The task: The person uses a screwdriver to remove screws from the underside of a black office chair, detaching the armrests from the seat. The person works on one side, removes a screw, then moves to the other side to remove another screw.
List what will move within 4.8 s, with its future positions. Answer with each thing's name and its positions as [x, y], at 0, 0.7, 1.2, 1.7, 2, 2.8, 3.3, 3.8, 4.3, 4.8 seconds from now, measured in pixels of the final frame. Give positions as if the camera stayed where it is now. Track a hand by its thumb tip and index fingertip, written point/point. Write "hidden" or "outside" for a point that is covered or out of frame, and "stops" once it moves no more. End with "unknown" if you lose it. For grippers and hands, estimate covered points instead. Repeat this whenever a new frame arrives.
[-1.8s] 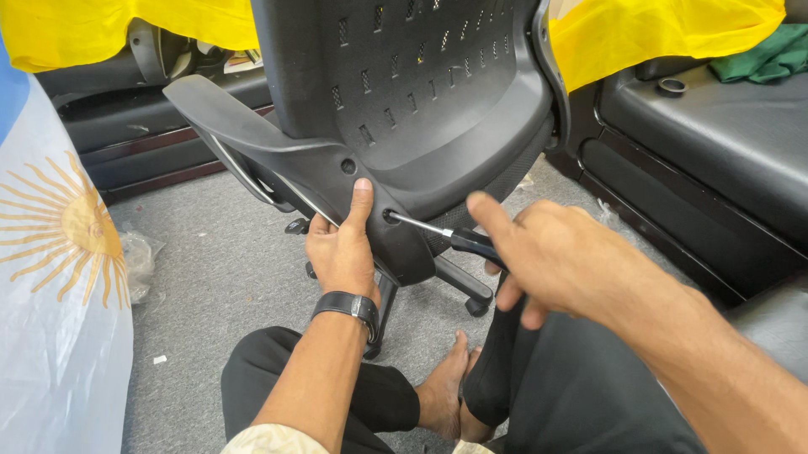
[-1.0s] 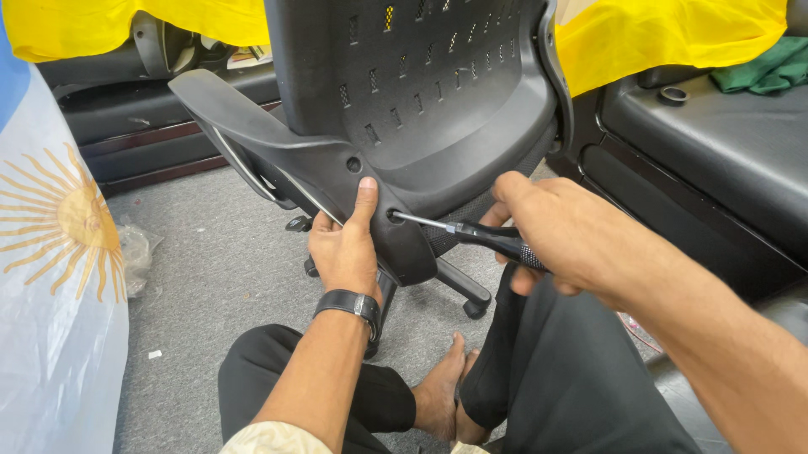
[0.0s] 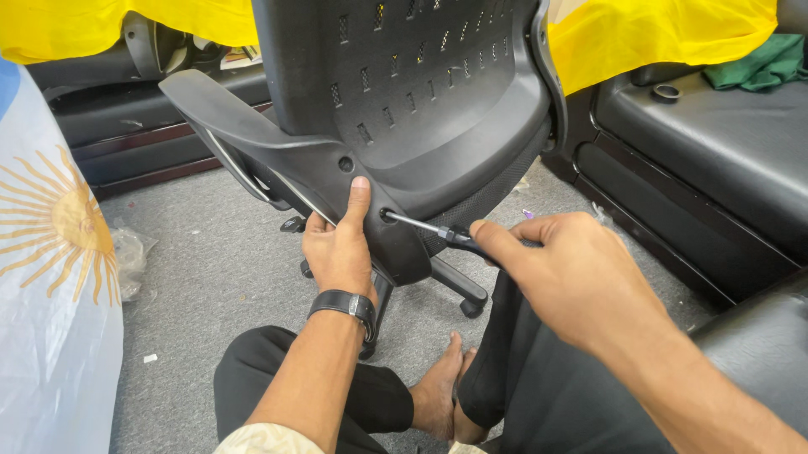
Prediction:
black-handled screwdriver: [465, 241] [466, 242] [462, 237] [474, 240] [475, 263] [462, 240] [468, 299] [485, 266] [497, 277] [476, 264]
left hand: [360, 184]/[353, 184] [361, 185]/[353, 185] [360, 185]/[352, 184] [361, 184]/[350, 184] [361, 184]/[352, 185] [360, 184]/[351, 183] [383, 180]/[369, 186] [372, 181]/[361, 185] [365, 183]/[357, 182] [365, 184]/[359, 184]
right hand: [484, 232]/[506, 259] [476, 207]/[490, 263] [450, 253]/[474, 229] [506, 227]/[491, 236] [500, 241]/[485, 298] [467, 251]/[489, 241] [471, 246]/[431, 289] [484, 248]/[440, 284] [529, 273]/[529, 331] [502, 256]/[506, 312]

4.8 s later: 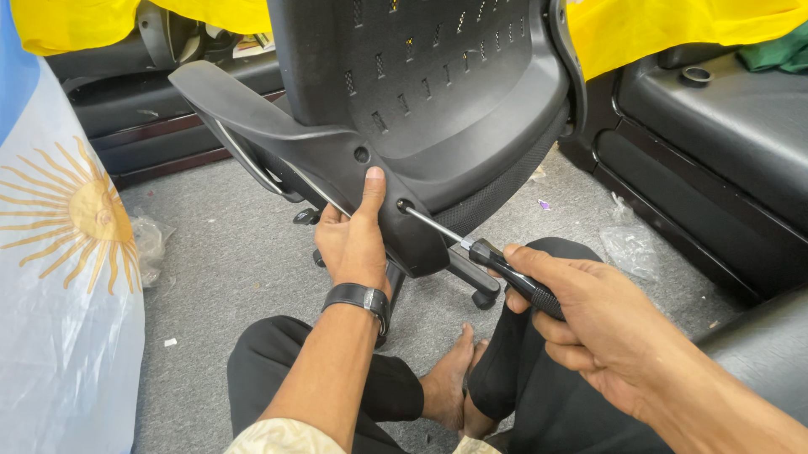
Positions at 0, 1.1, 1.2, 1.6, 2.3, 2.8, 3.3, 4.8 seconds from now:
black-handled screwdriver: [490, 257] [485, 258] [484, 259] [476, 255] [478, 232] [488, 238] [487, 247] [482, 233]
right hand: [518, 249]/[521, 308] [513, 258]/[514, 307] [513, 256]/[516, 310] [500, 259]/[491, 282] [477, 244]/[485, 214] [498, 237]/[499, 254] [516, 221]/[509, 278] [485, 245]/[506, 253]

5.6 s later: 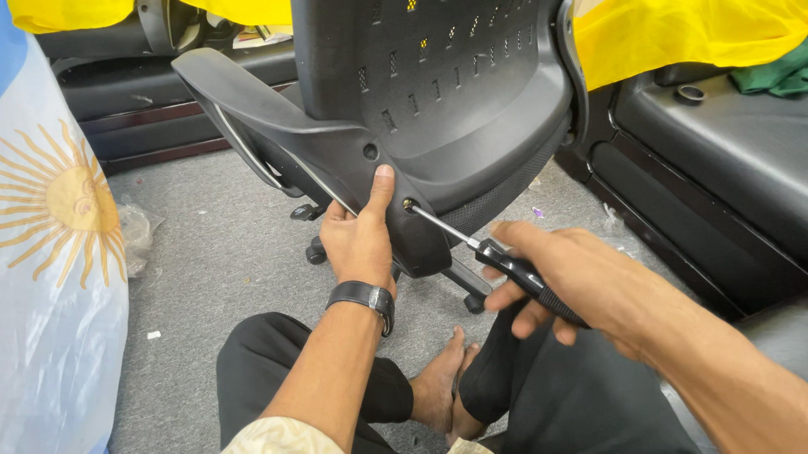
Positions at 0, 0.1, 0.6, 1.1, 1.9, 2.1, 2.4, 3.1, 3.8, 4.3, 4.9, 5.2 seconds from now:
black-handled screwdriver: [496, 256] [493, 260] [497, 268] [498, 269] [491, 281] [488, 278] [484, 289] [491, 285] [487, 287] [491, 246] [475, 227] [442, 218]
left hand: [386, 172]/[376, 173] [385, 171]/[377, 172] [384, 174]/[375, 174] [385, 174]/[375, 176] [385, 177]/[376, 180] [386, 176]/[377, 181] [385, 178]/[376, 181] [383, 178]/[377, 181] [381, 181]/[377, 183] [381, 180]/[377, 182] [386, 180]/[382, 183] [389, 179]/[383, 190]
right hand: [499, 243]/[498, 277] [502, 248]/[501, 288] [502, 246]/[486, 286] [501, 242]/[485, 288] [481, 279]/[479, 287] [461, 283]/[466, 285] [469, 266]/[458, 286] [473, 279]/[467, 291] [488, 289]/[477, 277] [473, 269]/[483, 254] [446, 238]/[448, 224] [424, 223]/[414, 198]

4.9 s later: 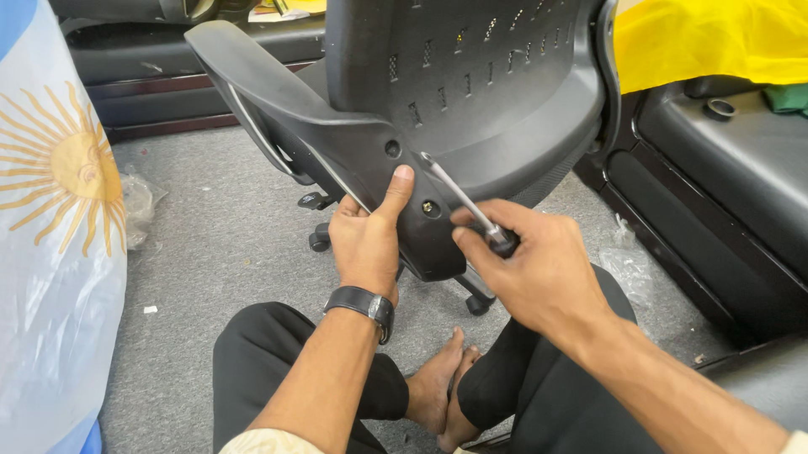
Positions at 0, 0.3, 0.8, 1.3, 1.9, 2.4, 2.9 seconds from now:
black-handled screwdriver: [492, 231] [459, 218] [450, 220] [444, 216] [457, 217] [462, 215] [478, 204]
left hand: [404, 174]/[397, 175] [407, 173]/[398, 183] [405, 173]/[396, 182] [408, 175]/[398, 195] [407, 175]/[398, 184] [408, 172]/[397, 189] [402, 175]/[392, 178]
right hand: [462, 239]/[464, 225] [440, 222]/[432, 195] [444, 227]/[433, 201] [443, 221]/[440, 202] [444, 227]/[440, 201] [443, 224]/[434, 203] [443, 216]/[444, 207]

